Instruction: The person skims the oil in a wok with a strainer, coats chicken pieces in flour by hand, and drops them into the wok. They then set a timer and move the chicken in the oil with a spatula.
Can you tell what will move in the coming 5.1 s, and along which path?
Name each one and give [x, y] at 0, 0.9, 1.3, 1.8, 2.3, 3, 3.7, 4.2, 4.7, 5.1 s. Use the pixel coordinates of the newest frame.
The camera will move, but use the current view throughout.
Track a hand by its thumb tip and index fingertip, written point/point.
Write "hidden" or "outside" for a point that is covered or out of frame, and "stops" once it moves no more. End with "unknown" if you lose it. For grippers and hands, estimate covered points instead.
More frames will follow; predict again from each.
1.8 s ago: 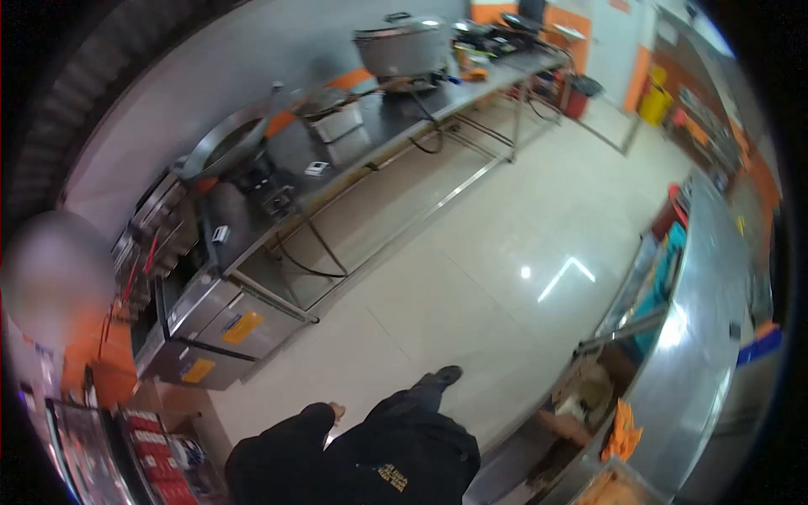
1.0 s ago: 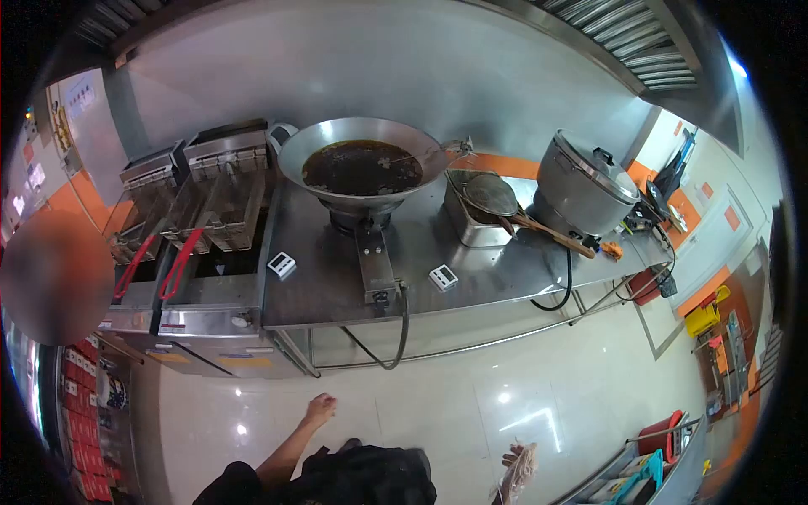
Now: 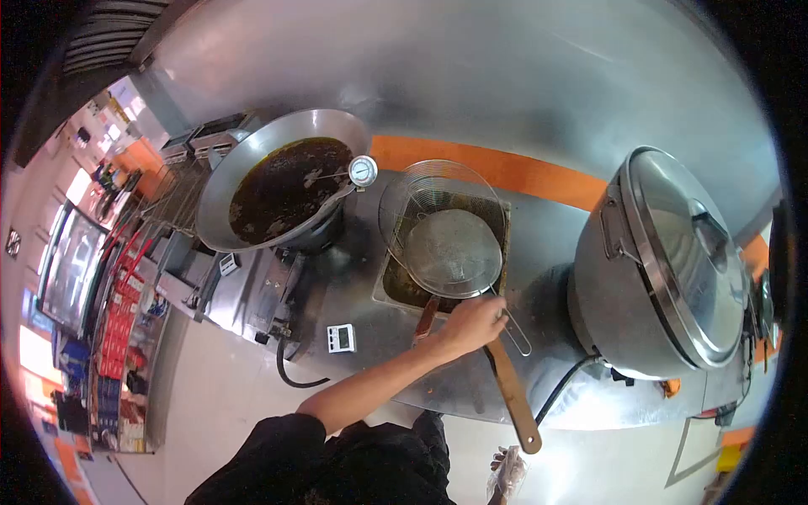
round fine-mesh strainer with wire handle: [452, 252] [478, 236] [460, 230] [485, 238] [247, 145] [290, 191] [307, 149] [304, 175] [291, 187] [266, 166]
left hand: [503, 311]/[495, 307] [527, 321]/[512, 314] [430, 293]/[420, 270] [406, 319]/[410, 301] [158, 231]/[170, 240] [196, 215]/[201, 215] [229, 177]/[225, 181] [219, 200]/[214, 211] [190, 214]/[199, 225] [172, 205]/[183, 213]
right hand: [515, 446]/[503, 449] [500, 467]/[495, 472] [501, 456]/[492, 457] [493, 453]/[485, 457] [471, 447]/[459, 453] [414, 469]/[401, 474] [404, 471]/[391, 478] [407, 469]/[393, 471] [413, 470]/[403, 474] [422, 464]/[410, 469]

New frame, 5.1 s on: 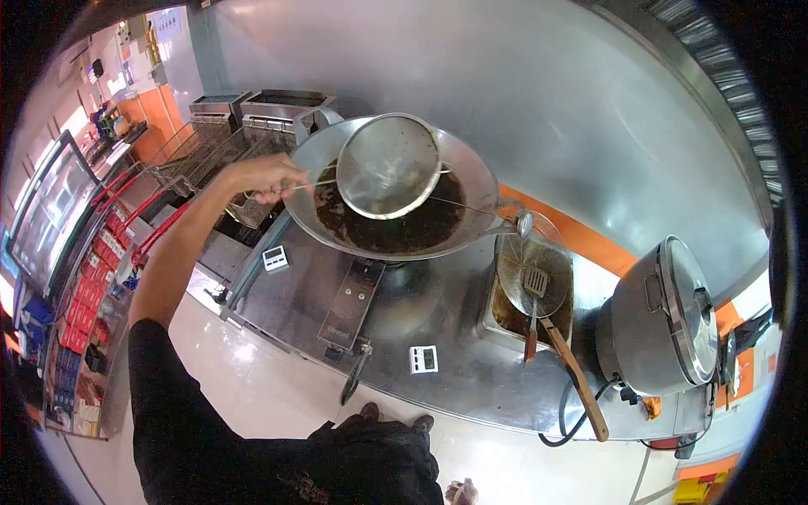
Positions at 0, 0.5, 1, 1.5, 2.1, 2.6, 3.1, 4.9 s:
round fine-mesh strainer with wire handle: [389, 167] [394, 196] [391, 158] [358, 182] [408, 202] [410, 158] [556, 150] hidden
left hand: [305, 175]/[308, 190] [320, 192]/[310, 194] [334, 156]/[322, 157] [299, 176]/[288, 175] [331, 189]/[326, 203] [326, 166]/[327, 187] [539, 195]/[541, 213] outside
right hand: [468, 476]/[456, 482] [463, 481]/[449, 485] [460, 481]/[448, 482] [462, 479]/[452, 482] [468, 482]/[455, 490] [468, 485]/[458, 495] [495, 478]/[484, 483] [348, 479]/[351, 486]

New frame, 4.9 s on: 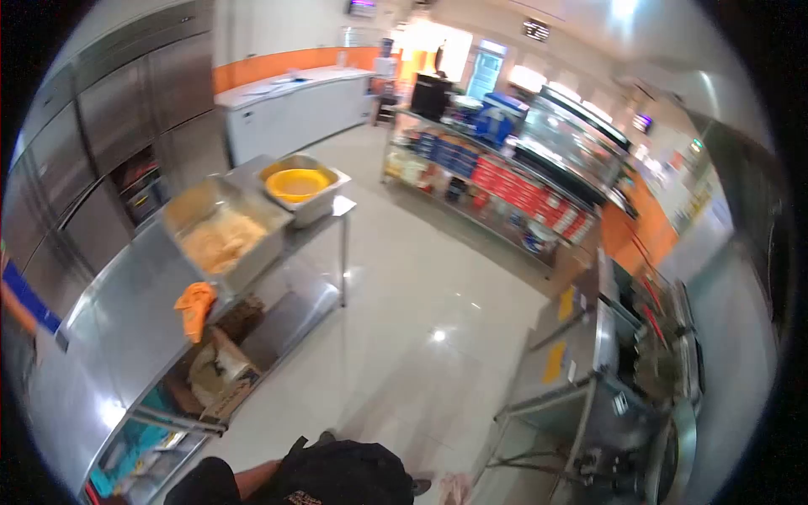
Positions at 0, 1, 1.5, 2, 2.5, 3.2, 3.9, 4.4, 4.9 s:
broad flat floured chicken piece: hidden hidden [239, 244] [239, 244] [239, 244] [239, 244] [239, 244] [241, 243] [238, 213]
left hand: [310, 451]/[313, 466] [192, 341]/[200, 349] [171, 306]/[175, 312] [208, 146]/[209, 144] [207, 137]/[213, 131] [191, 153]/[200, 147] [136, 229]/[146, 227] [155, 216]/[163, 217] [199, 174]/[202, 175]
right hand: [464, 474]/[451, 474] [221, 239]/[221, 240] [233, 217]/[230, 218] [217, 195]/[212, 189] [217, 188]/[217, 182] [210, 191]/[213, 188] [242, 236]/[249, 234] [245, 230]/[252, 233] [239, 215]/[243, 209]

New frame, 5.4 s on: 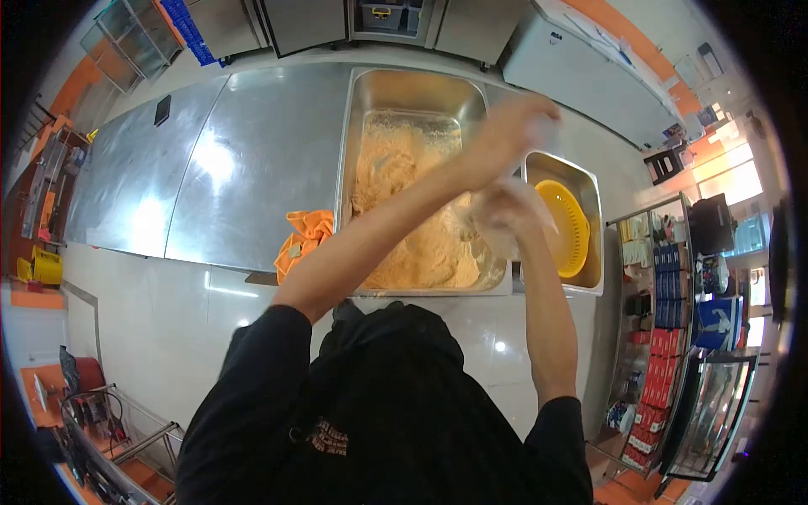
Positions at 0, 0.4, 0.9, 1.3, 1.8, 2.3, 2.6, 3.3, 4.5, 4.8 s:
broad flat floured chicken piece: [470, 222] [468, 214] [471, 206] [564, 456] outside hidden outside outside hidden hidden
left hand: [549, 148]/[557, 136] [539, 128]/[556, 127] [347, 46]/[403, 41] [455, 284]/[471, 292] [430, 429]/[419, 430] [447, 473]/[438, 467] outside/[468, 504] [454, 499]/[446, 493] [397, 502]/[402, 497] [359, 468]/[362, 464]
right hand: [485, 205]/[487, 191] [494, 190]/[495, 174] [548, 220]/[546, 188] [607, 463]/[616, 440] outside unknown

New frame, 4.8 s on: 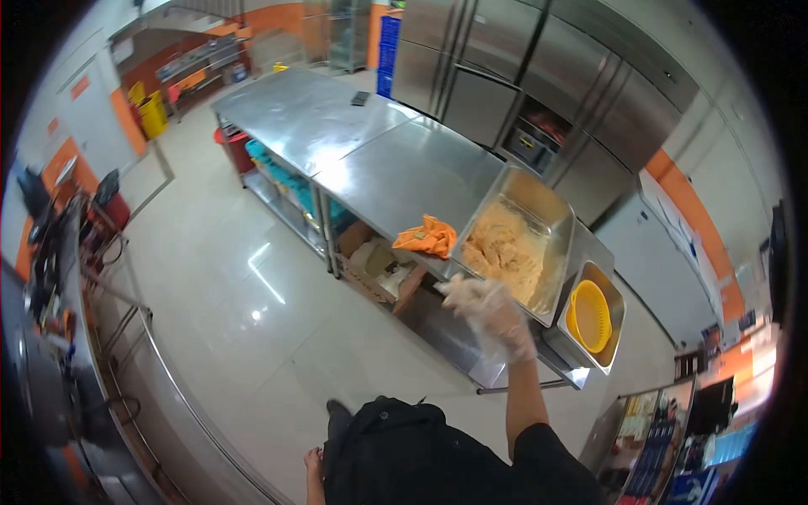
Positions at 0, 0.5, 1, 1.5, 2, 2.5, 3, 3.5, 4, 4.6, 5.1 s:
rounded floured chicken piece: [506, 249] [506, 249] [506, 249] [499, 240] [492, 250] [502, 246] [501, 244] [514, 229] [534, 242] [544, 234] [554, 226]
thick floured chicken piece: [477, 256] [477, 256] [478, 260] [502, 286] stops
left hand: [316, 444]/[319, 445] [293, 360]/[296, 366] [345, 376]/[348, 380] [363, 376]/[363, 382] [364, 387]/[364, 393] [363, 369]/[366, 375] [368, 376]/[369, 380] [394, 225]/[390, 227] [569, 171]/[568, 164] [594, 182]/[595, 179] [419, 187]/[422, 181]
right hand: [459, 289]/[457, 298] [505, 262]/[500, 264] [492, 256]/[494, 262] [514, 221]/[507, 222] [509, 233]/[505, 232] [515, 234]/[518, 237] [516, 231]/[518, 234] [526, 211]/[533, 215] [558, 209]/[559, 214] [571, 220]/[566, 221] [566, 205]/[578, 209]

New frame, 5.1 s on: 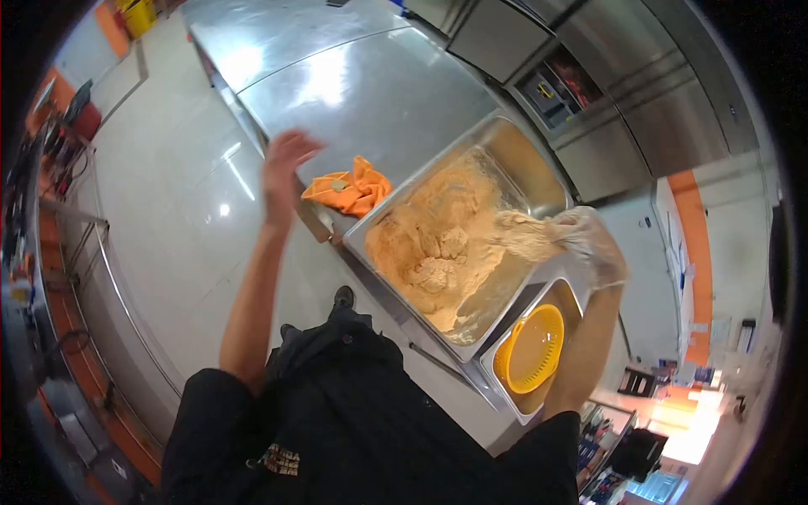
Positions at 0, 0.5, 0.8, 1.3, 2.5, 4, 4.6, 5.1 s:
rounded floured chicken piece: [521, 235] [233, 442] [119, 492] hidden hidden hidden hidden hidden
elongated floured chicken piece: [443, 242] [443, 242] [443, 242] [443, 242] [443, 242] [443, 242] [436, 244] [463, 233]
left hand: [280, 152]/[302, 135] [250, 451]/[259, 446] [285, 494]/[291, 488] [259, 501]/[260, 495] [256, 501]/[257, 495] [244, 360]/[247, 361] [244, 369]/[249, 370] [249, 372]/[252, 373]
right hand: [548, 225]/[565, 239] [138, 353]/[130, 332] unknown

